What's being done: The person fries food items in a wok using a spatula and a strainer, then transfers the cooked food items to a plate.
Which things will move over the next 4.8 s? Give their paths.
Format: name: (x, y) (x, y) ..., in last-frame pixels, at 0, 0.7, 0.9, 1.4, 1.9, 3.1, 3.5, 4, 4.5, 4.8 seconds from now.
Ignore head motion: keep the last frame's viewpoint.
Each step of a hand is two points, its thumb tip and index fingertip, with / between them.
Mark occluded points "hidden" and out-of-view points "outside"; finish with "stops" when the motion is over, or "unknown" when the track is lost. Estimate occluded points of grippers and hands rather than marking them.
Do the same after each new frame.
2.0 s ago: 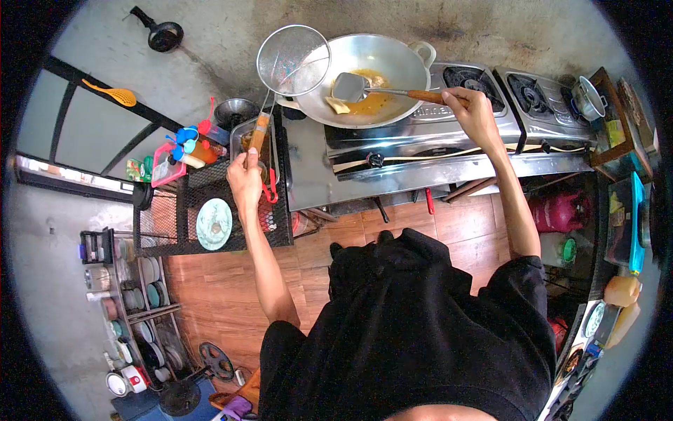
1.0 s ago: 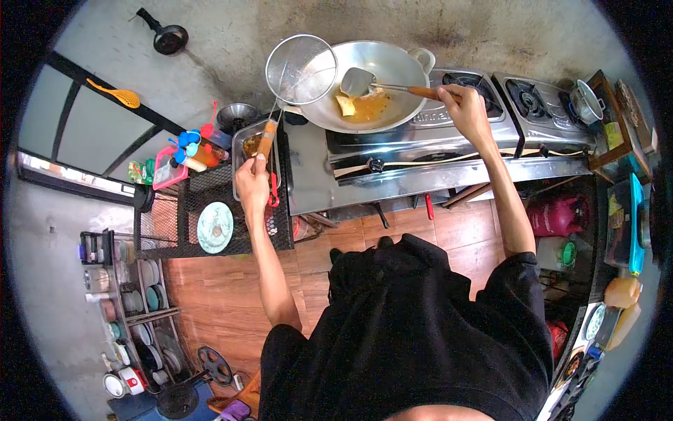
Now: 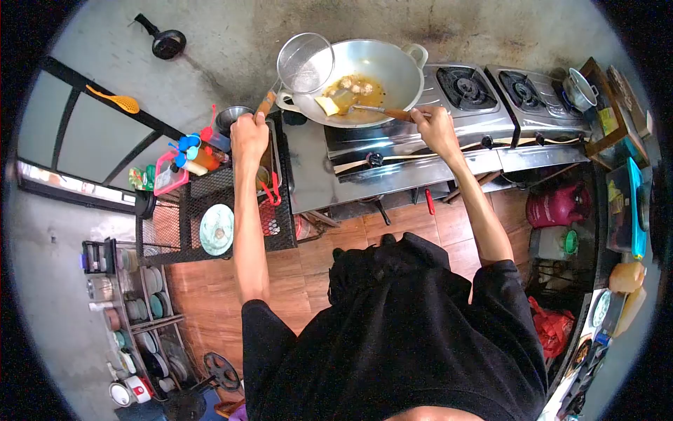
wire mesh strainer with wooden handle: (300, 72) (299, 74) (297, 76) (326, 88) (313, 78) (291, 79) (285, 78) (294, 75) (291, 69) (295, 68)
metal spatula with wooden handle: (376, 109) (393, 108) (401, 101) (380, 61) (380, 66) (404, 63) (387, 92) (365, 106) (372, 92) (388, 77)
pale yellow tofu slice: (327, 105) (330, 112) (331, 103) (340, 79) (331, 79) (299, 78) (283, 79) (284, 79) (281, 73) (289, 70)
cluster of fried meatballs: (355, 86) (355, 86) (355, 86) (355, 86) (355, 86) (355, 86) (355, 86) (344, 99) stops
left hand: (261, 113)/(256, 123) (257, 115)/(253, 124) (258, 116)/(254, 125) (273, 124)/(277, 138) (271, 126)/(277, 138) (250, 126)/(255, 138) (241, 122)/(247, 136) (250, 116)/(256, 129) (252, 112)/(258, 124) (257, 111)/(264, 123)
right hand: (416, 111)/(416, 111) (444, 105)/(443, 112) (456, 99)/(452, 110) (429, 76)/(427, 70) (438, 80)/(434, 72) (453, 85)/(454, 83) (421, 97)/(423, 96) (392, 107)/(403, 106) (408, 103)/(409, 96) (423, 97)/(431, 89)

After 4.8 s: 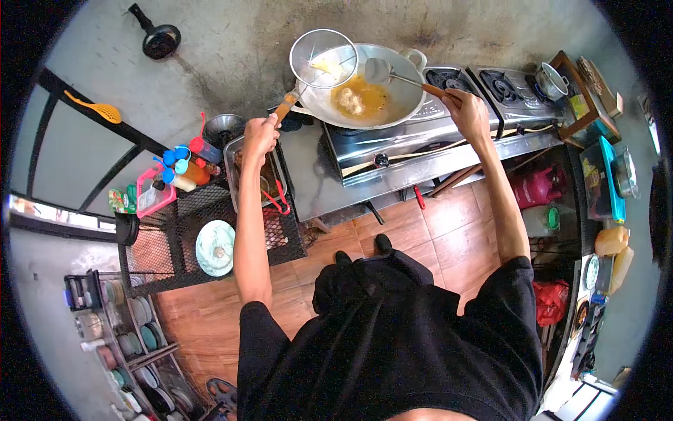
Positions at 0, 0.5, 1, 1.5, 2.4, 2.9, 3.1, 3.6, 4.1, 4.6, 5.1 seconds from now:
wire mesh strainer with wooden handle: (314, 68) (315, 62) (321, 67) (327, 72) (338, 44) (338, 36) (342, 60) (333, 68) (292, 85) (222, 130) (239, 155)
metal spatula with wooden handle: (410, 81) (425, 82) (422, 68) (399, 87) (414, 69) (419, 57) (416, 78) (414, 78) (409, 69) (406, 86) (407, 96)
pale yellow tofu slice: (327, 68) (323, 60) (327, 66) (332, 69) (339, 39) (340, 29) (344, 53) (336, 60) (302, 83) (229, 130) (248, 154)
left hand: (274, 112)/(280, 126) (292, 106)/(296, 120) (300, 108)/(305, 122) (306, 111)/(311, 125) (310, 91)/(313, 109) (313, 84)/(315, 102) (316, 102)/(321, 119) (308, 115)/(315, 129) (262, 147)/(273, 158) (209, 194)/(219, 202) (235, 202)/(243, 209)
right hand: (444, 100)/(448, 93) (469, 105)/(469, 95) (476, 104)/(475, 94) (451, 119)/(447, 106) (465, 114)/(459, 95) (471, 103)/(466, 85) (469, 111)/(464, 94) (471, 114)/(466, 97) (469, 116)/(466, 100) (459, 133)/(459, 120) (454, 137)/(456, 129)

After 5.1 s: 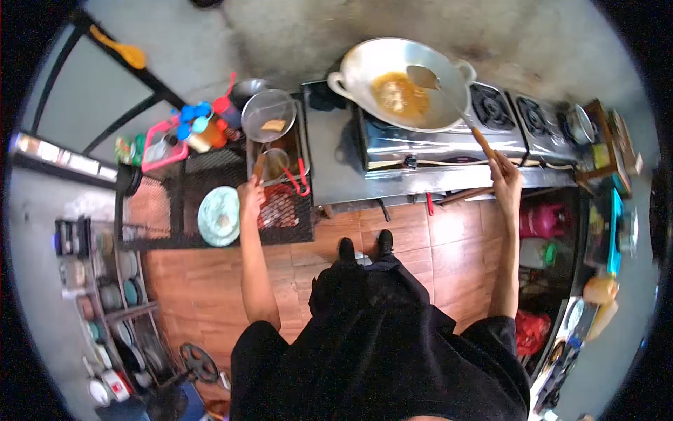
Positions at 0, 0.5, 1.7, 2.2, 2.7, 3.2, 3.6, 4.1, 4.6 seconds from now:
metal spatula with wooden handle: (456, 108) (463, 101) (459, 94) (433, 110) (449, 113) (468, 109) (428, 110) (451, 102) (444, 87)
cluster of fried meatballs: (391, 96) (391, 96) (391, 96) (385, 92) (408, 110) (402, 96) (394, 95) (409, 95) (406, 104)
left hand: (254, 173)/(260, 181) (261, 177)/(269, 184) (254, 198)/(261, 206) (259, 218)/(265, 220) (278, 211)/(284, 216) (261, 202)/(266, 205) (261, 202)/(263, 206) (282, 218)/(279, 220) (274, 214)/(270, 219)
right hand: (492, 161)/(494, 153) (495, 127)/(494, 133) (485, 120)/(490, 121) (464, 129)/(468, 138) (469, 140)/(473, 142) (497, 138)/(501, 139) (457, 122)/(466, 130) (475, 111)/(485, 118) (487, 103)/(486, 99)

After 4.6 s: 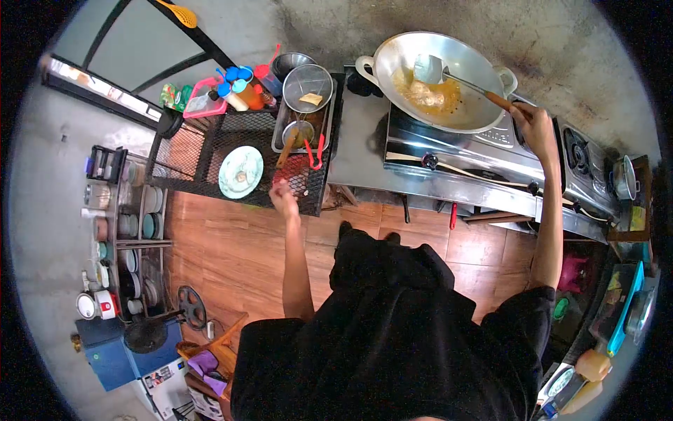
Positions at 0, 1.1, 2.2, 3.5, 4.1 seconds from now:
metal spatula with wooden handle: (469, 84) (444, 107) (478, 114) (488, 95) (471, 100)
cluster of fried meatballs: (425, 96) (404, 79) (426, 84) (431, 90) (431, 90)
left hand: (283, 180)/(280, 184) (281, 144)/(287, 158) (279, 139)/(289, 153) (400, 173)/(396, 171) (429, 164)/(424, 163)
right hand: (514, 110)/(515, 106) (473, 127)/(489, 142) (509, 136)/(515, 138) (521, 126)/(530, 123) (518, 122)/(524, 118)

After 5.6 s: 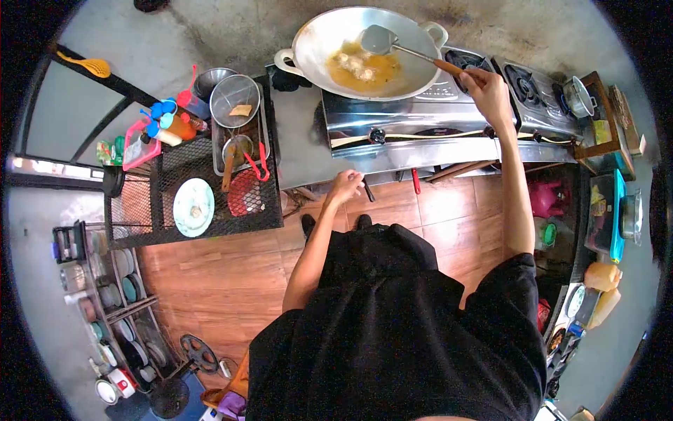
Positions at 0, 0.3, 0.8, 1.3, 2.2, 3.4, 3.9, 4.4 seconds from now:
metal spatula with wooden handle: (419, 55) (426, 56) (396, 58) (416, 57) (382, 64) (410, 59) (382, 61) (382, 54)
cluster of fried meatballs: (355, 66) (355, 66) (351, 68) (354, 60) (327, 67) (353, 61) (342, 60) (358, 66)
left hand: (362, 175)/(361, 178) (314, 196)/(318, 199) (230, 212)/(232, 211) (214, 187)/(218, 192) (217, 217)/(224, 218) (225, 201)/(232, 200) (230, 200)/(235, 199) (217, 167)/(226, 172)
right hand: (463, 76)/(468, 72) (463, 75)/(467, 74) (447, 74)/(448, 72) (459, 82)/(464, 81) (437, 89)/(445, 89) (448, 87)/(456, 85) (425, 76)/(431, 76) (424, 87)/(433, 78)

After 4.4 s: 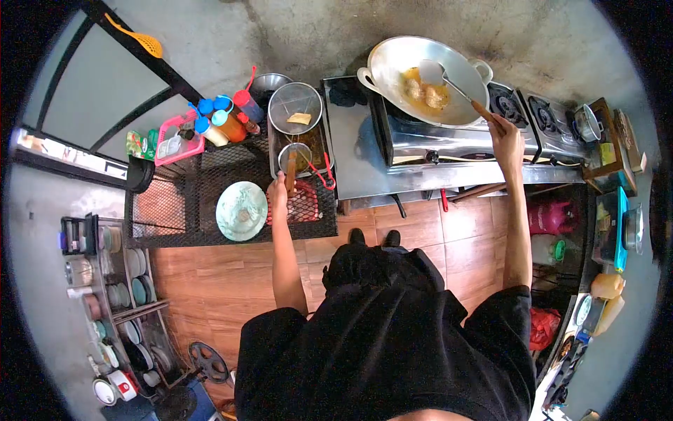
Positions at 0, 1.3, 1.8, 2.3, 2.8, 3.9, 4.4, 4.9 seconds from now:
wire mesh strainer with wooden handle: (294, 119) (283, 118) (283, 128) (285, 127) (285, 129) (291, 124) (287, 123) (290, 116)
metal spatula with wooden handle: (460, 91) (466, 104) (460, 97) (471, 97) (460, 110) (462, 105) (465, 97) (458, 97)
pale yellow tofu slice: (300, 118) (287, 122) (289, 130) (293, 125) (290, 126) (295, 120) (293, 118) (296, 112)
left hand: (279, 171)/(286, 177) (271, 169)/(273, 184) (257, 171)/(258, 186) (262, 174)/(263, 188) (274, 175)/(278, 187) (279, 170)/(283, 177) (280, 166)/(283, 174) (285, 165)/(290, 174)
right hand: (491, 122)/(496, 116) (499, 135)/(502, 132) (496, 126)/(499, 123) (508, 126)/(509, 121) (489, 129)/(488, 132) (497, 142)/(496, 135) (497, 142)/(498, 130) (492, 144)/(494, 133)

